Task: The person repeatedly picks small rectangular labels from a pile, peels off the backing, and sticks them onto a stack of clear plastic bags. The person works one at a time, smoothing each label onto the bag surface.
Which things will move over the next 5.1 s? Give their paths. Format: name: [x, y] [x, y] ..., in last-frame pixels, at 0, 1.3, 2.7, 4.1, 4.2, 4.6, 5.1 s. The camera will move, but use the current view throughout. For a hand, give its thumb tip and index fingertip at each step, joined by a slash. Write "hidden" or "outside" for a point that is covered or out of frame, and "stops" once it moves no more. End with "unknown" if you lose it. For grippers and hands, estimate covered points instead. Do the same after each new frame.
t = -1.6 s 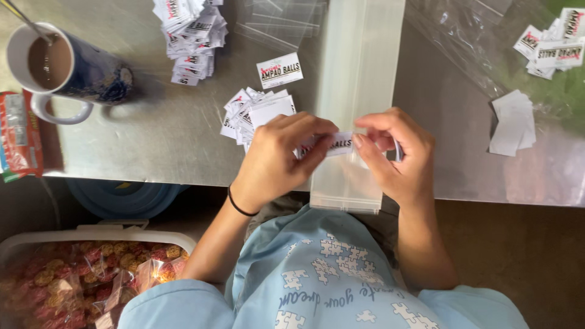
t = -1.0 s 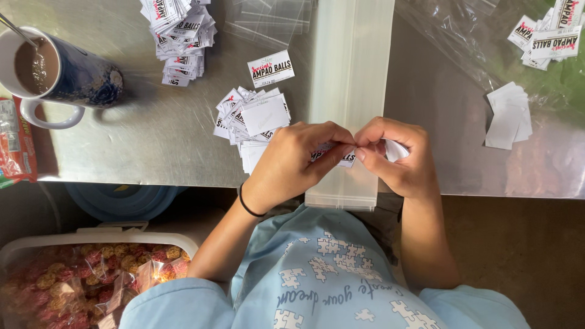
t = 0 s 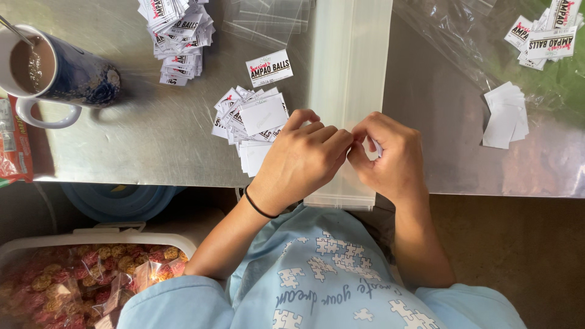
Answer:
white Ampao Balls label: [264, 113] [264, 113] [264, 113] [334, 148] [333, 147] hidden hidden
bunch of white backing papers: [375, 146] [397, 101] [419, 103] [391, 140] [391, 143] [386, 148] [386, 150]
left hand: [347, 144]/[343, 143] [332, 100]/[320, 106] [249, 14]/outside [349, 142]/[346, 137] [348, 144]/[348, 137] [348, 144]/[343, 140] [349, 148]/[344, 144]
right hand: [357, 142]/[358, 143] [367, 91]/[378, 98] [394, 85]/[403, 92] [360, 141]/[361, 140] stops

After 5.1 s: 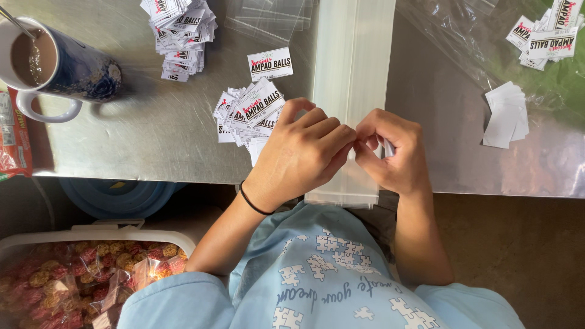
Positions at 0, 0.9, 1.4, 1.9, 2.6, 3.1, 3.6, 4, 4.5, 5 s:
white Ampao Balls label: hidden [359, 161] [360, 89] [354, 102] [353, 98] [351, 89] hidden hidden hidden hidden
white Ampao Balls label: [259, 103] [259, 103] [259, 103] [259, 103] [259, 103] [259, 103] [259, 103] [259, 103] [308, 126] [338, 124]
bunch of white backing papers: [387, 147] [419, 143] [416, 112] [400, 97] [431, 100] [426, 99] [424, 102] [421, 105] [371, 133] [398, 129]
left hand: [350, 145]/[345, 141] [342, 145]/[342, 141] [344, 94]/[329, 95] [335, 112]/[325, 122] [353, 205]/[346, 156] [341, 100]/[337, 91] unknown
right hand: [360, 142]/[362, 140] [440, 117]/[430, 111] [390, 98]/[395, 99] [374, 91]/[384, 94] [406, 89]/[418, 96] [402, 88]/[414, 97] [400, 90]/[412, 98] [394, 93]/[406, 101] [335, 126]/[339, 114] [365, 126]/[370, 124]

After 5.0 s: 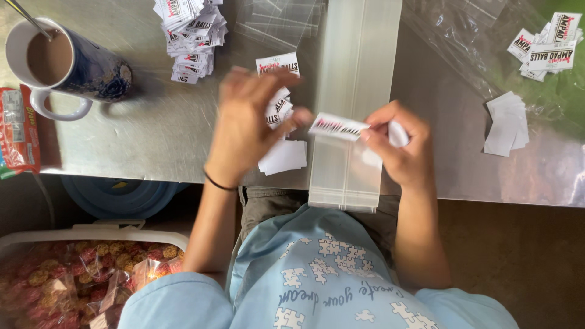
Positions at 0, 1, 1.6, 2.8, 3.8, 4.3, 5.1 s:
white Ampao Balls label: [339, 128] hidden [350, 165] [362, 106] [358, 107] hidden hidden
bunch of white backing papers: [397, 134] [387, 150] [386, 155] [403, 103] [445, 119] [436, 116] [448, 125]
left hand: [307, 116]/[300, 90] [353, 149]/[349, 144] [344, 174]/[342, 169] [343, 104]/[333, 110] [340, 184]/[345, 155] unknown
right hand: [365, 131]/[370, 129] [367, 142]/[370, 141] [399, 143]/[392, 143] [382, 95]/[390, 99] [423, 104]/[432, 113] [414, 102]/[423, 110] [423, 108]/[431, 116]

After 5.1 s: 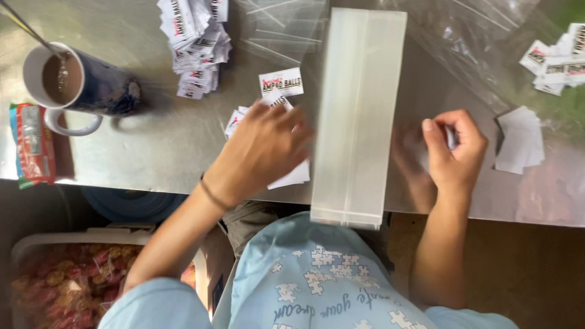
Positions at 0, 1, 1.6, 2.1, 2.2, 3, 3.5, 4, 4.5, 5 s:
white Ampao Balls label: hidden [310, 165] [311, 158] [310, 173] [309, 173] hidden hidden hidden [325, 178] [342, 193]
bunch of white backing papers: [451, 137] [366, 163] [353, 167] [378, 171] [379, 173] [371, 174] [376, 172] [377, 172] [383, 170] [423, 172]
left hand: [309, 149]/[308, 128] [310, 170]/[299, 167] [308, 162]/[290, 168] [322, 167]/[309, 140] [333, 170]/[325, 153] [332, 177]/[329, 170] [334, 174]/[332, 167] [334, 175]/[334, 168] [332, 184]/[347, 174] [326, 191]/[325, 187]
right hand: [425, 119]/[433, 127] [326, 154]/[335, 150] [327, 143]/[336, 145] [346, 165]/[349, 160] [348, 169]/[346, 165] [347, 170]/[346, 167] [352, 172]/[351, 168] [351, 171]/[350, 168] [361, 178]/[356, 174] [455, 154]/[441, 151]

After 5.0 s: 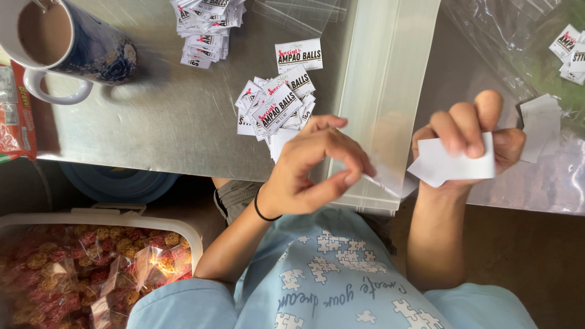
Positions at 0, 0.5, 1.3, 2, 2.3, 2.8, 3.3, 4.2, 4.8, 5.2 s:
white Ampao Balls label: [384, 178] [394, 114] [382, 98] [379, 109] [379, 109] [370, 122] hidden hidden hidden hidden
white Ampao Balls label: [277, 108] [277, 108] [277, 108] [277, 108] [277, 108] [277, 108] [277, 108] [339, 157] [355, 170] [362, 163]
bunch of white backing papers: [453, 159] [449, 130] [434, 101] [456, 99] [448, 105] [451, 103] [447, 103] [400, 158] [401, 173] [399, 168]
clear plastic bag: [383, 91] [383, 91] [383, 91] [383, 91] [383, 91] [379, 104] hidden hidden hidden hidden
left hand: [355, 176]/[355, 171] [378, 117]/[371, 87] [361, 94]/[356, 86] [355, 213]/[352, 167] [391, 166]/[410, 76] [332, 106]/[345, 100] [274, 4]/outside [353, 153]/[356, 142] [351, 168]/[357, 163] [357, 164]/[361, 156]
right hand: [491, 140]/[476, 137] [417, 115]/[424, 118] [406, 88]/[421, 99] [432, 84]/[439, 97] [426, 86]/[435, 100] [427, 83]/[435, 98] [424, 83]/[432, 96] [367, 152]/[370, 147] [366, 166]/[369, 162] [373, 158]/[374, 157]

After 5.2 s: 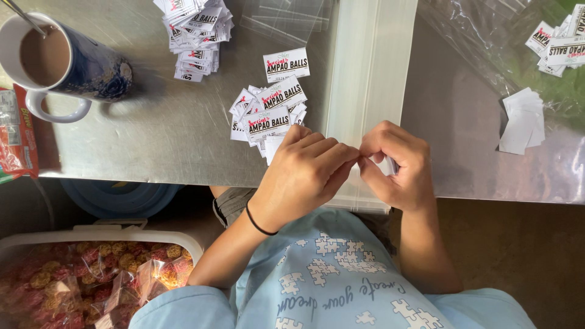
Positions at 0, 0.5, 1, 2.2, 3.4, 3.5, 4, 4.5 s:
white Ampao Balls label: [352, 162] [360, 153] [380, 177] [369, 104] hidden hidden hidden hidden
white Ampao Balls label: [282, 95] [282, 95] [282, 95] [282, 95] [282, 95] [282, 95] [333, 127] [342, 152]
bunch of white backing papers: [390, 164] [394, 158] [424, 162] [411, 102] [438, 101] [441, 102] [395, 135] [406, 144]
left hand: [349, 163]/[352, 155] [349, 156]/[353, 147] [346, 181]/[346, 177] [345, 113]/[336, 117] [270, 24]/[255, 1] [295, 85]/[276, 65] [339, 129]/[340, 117] [357, 142]/[356, 135]
right hand: [365, 157]/[366, 156] [369, 153]/[366, 150] [450, 137]/[437, 136] [384, 93]/[399, 99] [414, 90]/[425, 98] [416, 90]/[426, 98] [361, 124]/[368, 123] [372, 143]/[372, 140]

